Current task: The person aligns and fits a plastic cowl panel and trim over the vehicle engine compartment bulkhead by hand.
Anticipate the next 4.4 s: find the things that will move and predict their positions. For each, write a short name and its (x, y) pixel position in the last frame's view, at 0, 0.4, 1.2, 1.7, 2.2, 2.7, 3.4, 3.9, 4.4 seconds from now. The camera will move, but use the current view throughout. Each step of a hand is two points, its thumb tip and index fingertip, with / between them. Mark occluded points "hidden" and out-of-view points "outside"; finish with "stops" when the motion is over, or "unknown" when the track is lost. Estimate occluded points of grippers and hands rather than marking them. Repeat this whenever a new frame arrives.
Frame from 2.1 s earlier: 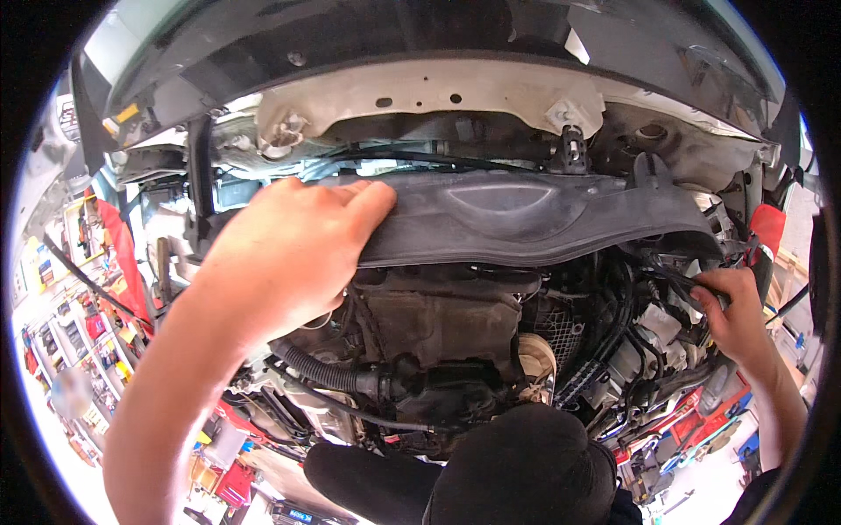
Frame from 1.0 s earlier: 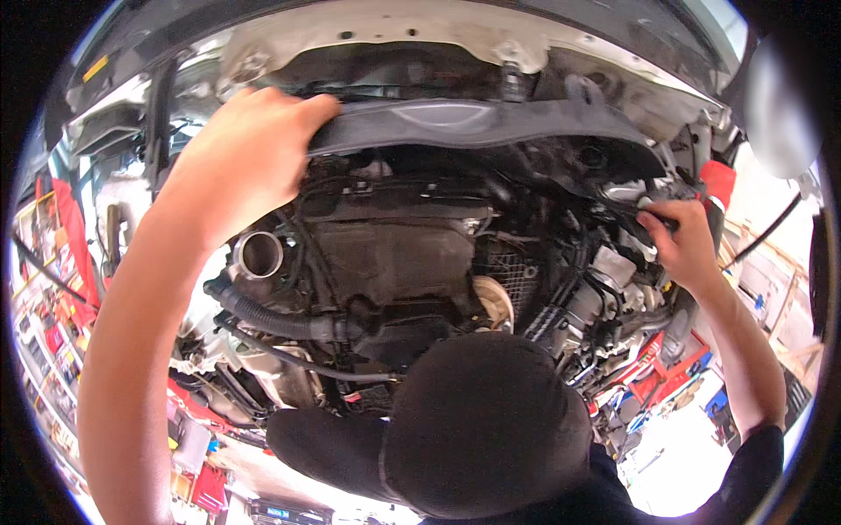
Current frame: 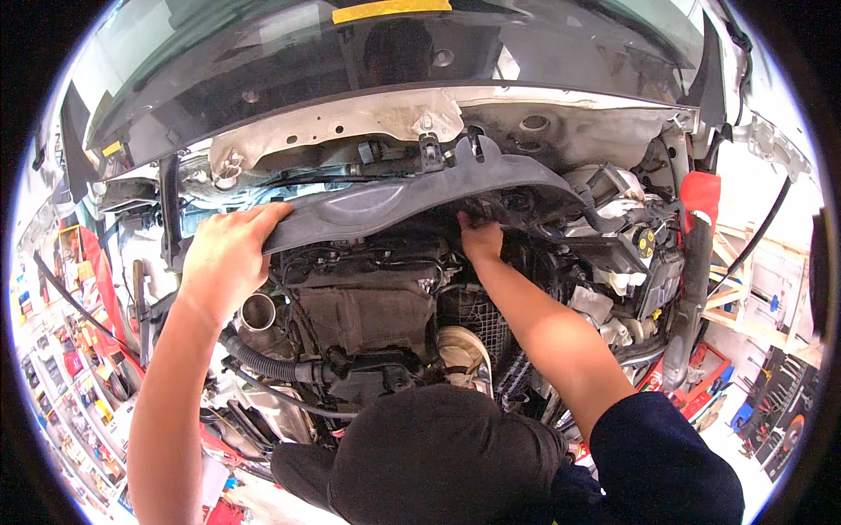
black plastic cowl panel: (348, 213) (347, 220) (403, 227) (325, 219) (310, 212) (310, 219) (292, 232) (308, 231) (311, 264)
left hand: (259, 246)/(286, 209) (270, 258)/(286, 201) (355, 240)/(386, 202) (276, 263)/(271, 182) (250, 256)/(252, 222) (252, 254)/(242, 206) (172, 315)/(153, 327) (184, 333)/(166, 338) (186, 357)/(174, 363)
right hand: (458, 217)/(469, 224) (453, 213)/(476, 213) (458, 194)/(449, 197) (407, 241)/(423, 178) (483, 233)/(429, 196) (453, 206)/(417, 188) (491, 236)/(438, 195) (531, 256)/(469, 202) (514, 277)/(450, 228)

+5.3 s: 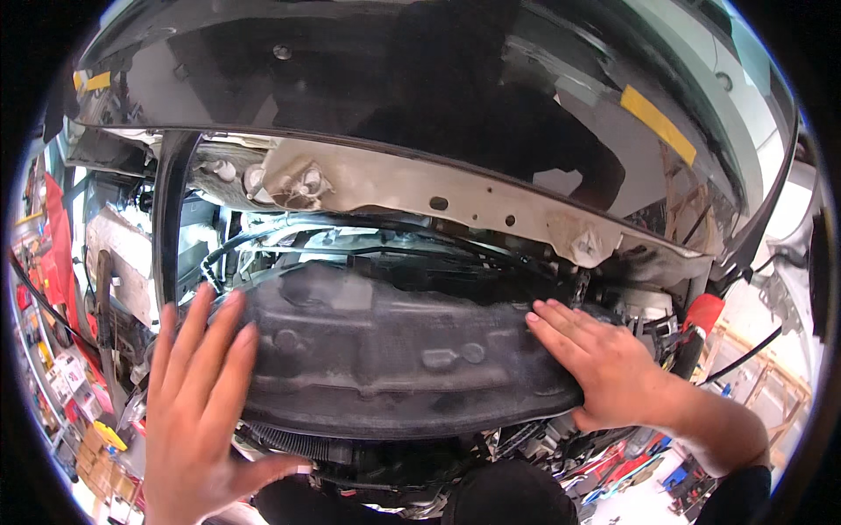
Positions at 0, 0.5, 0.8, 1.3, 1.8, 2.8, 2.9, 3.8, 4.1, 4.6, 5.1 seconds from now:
black plastic cowl panel: (420, 361) (415, 374) (413, 347) (410, 351) (409, 349) (431, 347) (435, 348) (437, 310) (444, 291) (428, 310) (413, 285)
left hand: (285, 462)/(218, 324) (212, 428)/(269, 333) (182, 383)/(251, 300) (264, 400)/(304, 311) (280, 393)/(319, 319) (311, 374)/(329, 319) (307, 373)/(327, 319) (276, 352)/(307, 330) (286, 357)/(324, 320) (296, 367)/(326, 313) (279, 299)/(267, 269)
right hand: (575, 400)/(531, 321) (574, 396)/(523, 326) (571, 380)/(526, 309) (551, 389)/(508, 302) (445, 274)/(448, 278) (400, 261)/(409, 241) (401, 263)/(409, 244) (403, 254)/(404, 242) (415, 278)/(413, 262) (417, 285)/(421, 270) (530, 336)/(552, 312)

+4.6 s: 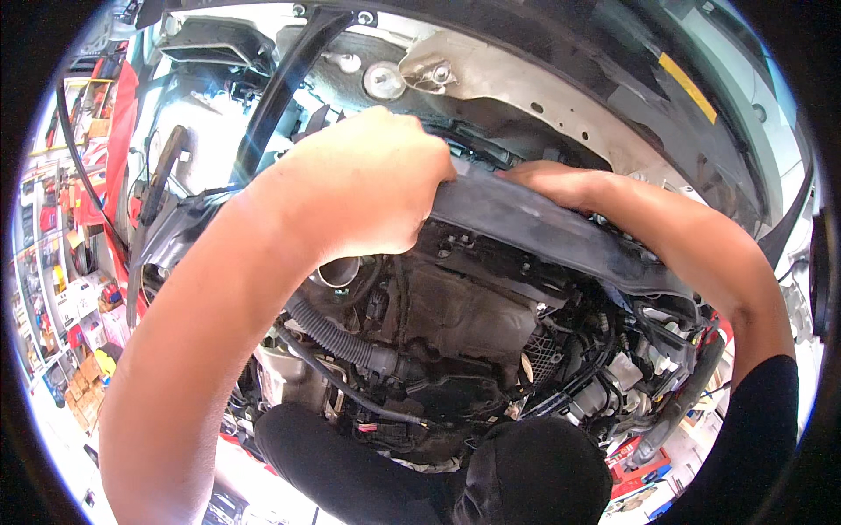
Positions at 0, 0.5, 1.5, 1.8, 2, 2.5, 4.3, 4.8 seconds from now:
black plastic cowl panel: (506, 213) (509, 166) (503, 184) (507, 177) (516, 164) (505, 174) (496, 187) (480, 248)
left hand: (392, 216)/(428, 181) (394, 155)/(394, 126) (418, 156)/(407, 128) (420, 148)/(413, 123) (430, 131)/(423, 102) (318, 227)/(262, 181) (254, 365)/(249, 351) (242, 375)/(243, 359)
right hand: (495, 197)/(492, 200) (591, 242)/(608, 225) (672, 126)/(670, 150) (645, 111)/(647, 134) (674, 116)/(656, 132) (546, 209)/(561, 160) (564, 234)/(556, 191) (655, 316)/(678, 236)

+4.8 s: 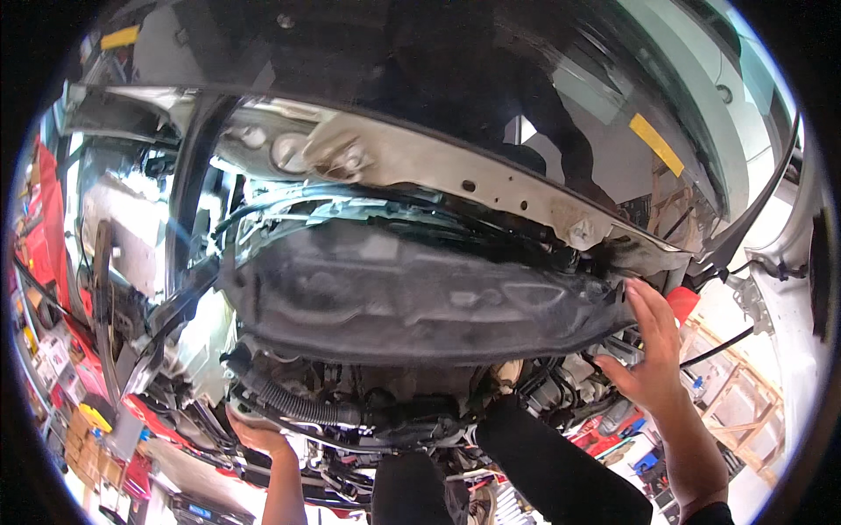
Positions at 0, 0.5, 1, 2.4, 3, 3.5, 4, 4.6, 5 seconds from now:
black plastic cowl panel: (427, 302) (432, 309) (444, 286) (451, 297) (446, 289) (375, 293) (378, 296) (370, 302) (390, 286)
left hand: (231, 422)/(227, 403) (377, 392)/(397, 279) (322, 325)/(369, 258) (171, 281)/(183, 263) (163, 327)/(141, 320) (169, 338)/(144, 342) (207, 375)/(183, 376) (200, 355)/(179, 347) (198, 340)/(147, 279)
right hand: (602, 357)/(631, 288) (622, 324)/(625, 288) (624, 334)/(615, 310) (610, 337)/(626, 325) (625, 328)/(648, 313) (474, 328)/(458, 265) (490, 340)/(457, 268) (431, 371)/(413, 291) (440, 339)/(416, 268)

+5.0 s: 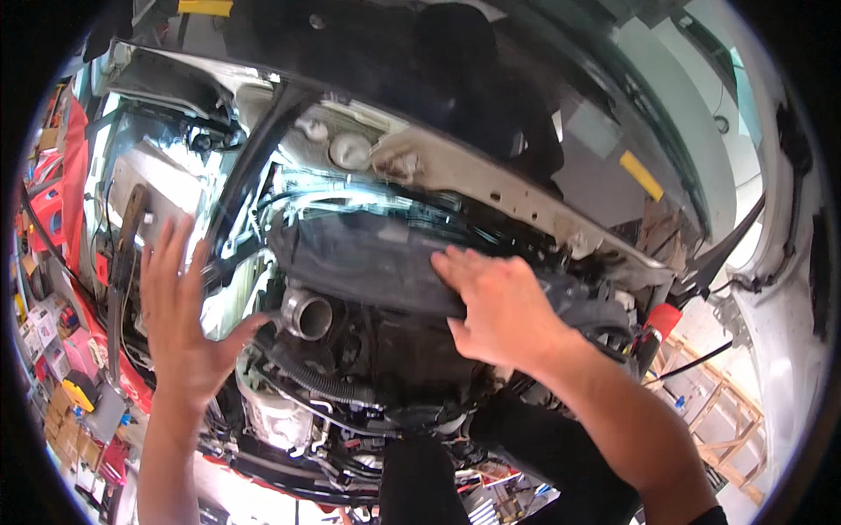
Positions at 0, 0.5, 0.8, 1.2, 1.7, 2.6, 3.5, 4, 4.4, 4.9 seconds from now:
black plastic cowl panel: (420, 273) (442, 264) (455, 254) (453, 268) (453, 271) (448, 297) (447, 285) (445, 255) (447, 229) (482, 268)
left hand: (239, 305)/(209, 236) (325, 258)/(386, 234) (320, 232)/(386, 214) (327, 258)/(392, 231) (344, 264)/(396, 230) (318, 310)/(377, 253) (330, 308)/(385, 249) (319, 241)/(378, 212) (380, 233)/(376, 197) (377, 260)/(416, 215)
right hand: (459, 320)/(444, 259) (536, 304)/(501, 255) (556, 299)/(519, 261) (534, 316)/(508, 259) (535, 307)/(507, 257) (502, 356)/(490, 294) (515, 330)/(501, 277) (518, 302)/(503, 257) (511, 280)/(520, 258) (614, 320)/(636, 282)

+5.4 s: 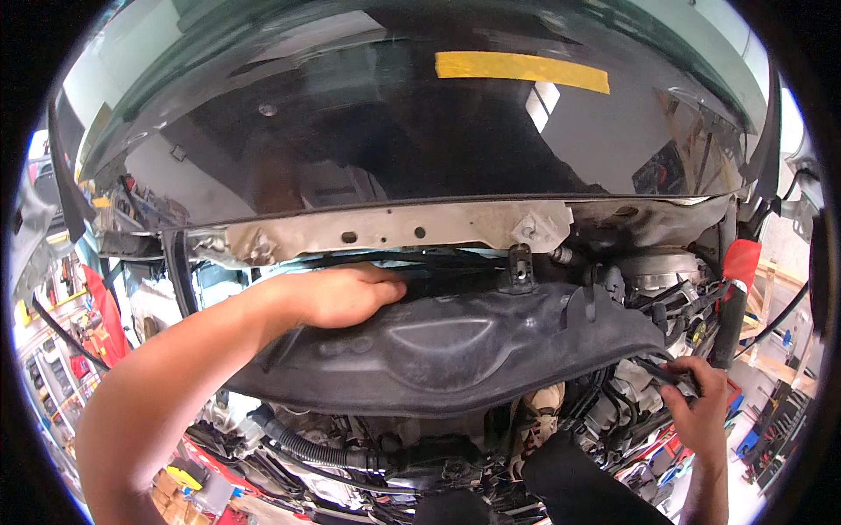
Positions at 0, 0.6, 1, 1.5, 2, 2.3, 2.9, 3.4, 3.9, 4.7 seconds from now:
black plastic cowl panel: (381, 352) (386, 361) (382, 379) (373, 382) (371, 392) (378, 385) (385, 351) (405, 317) (414, 303) (417, 326)
left hand: (405, 288)/(402, 286) (433, 273)/(428, 269) (430, 279)/(432, 283) (403, 277)/(408, 280) (410, 274)/(413, 277) (425, 268)/(425, 268) (326, 428)/(361, 334) (282, 342)/(332, 295) (314, 332)/(369, 296) (296, 365)/(348, 314)
right hand: (662, 397)/(674, 366) (641, 389)/(645, 371) (644, 403)/(655, 391) (654, 410)/(657, 398) (653, 421)/(650, 418) (651, 396)/(658, 383) (625, 373)/(629, 352) (620, 366)/(620, 350) (628, 350)/(622, 331) (613, 352)/(619, 341)

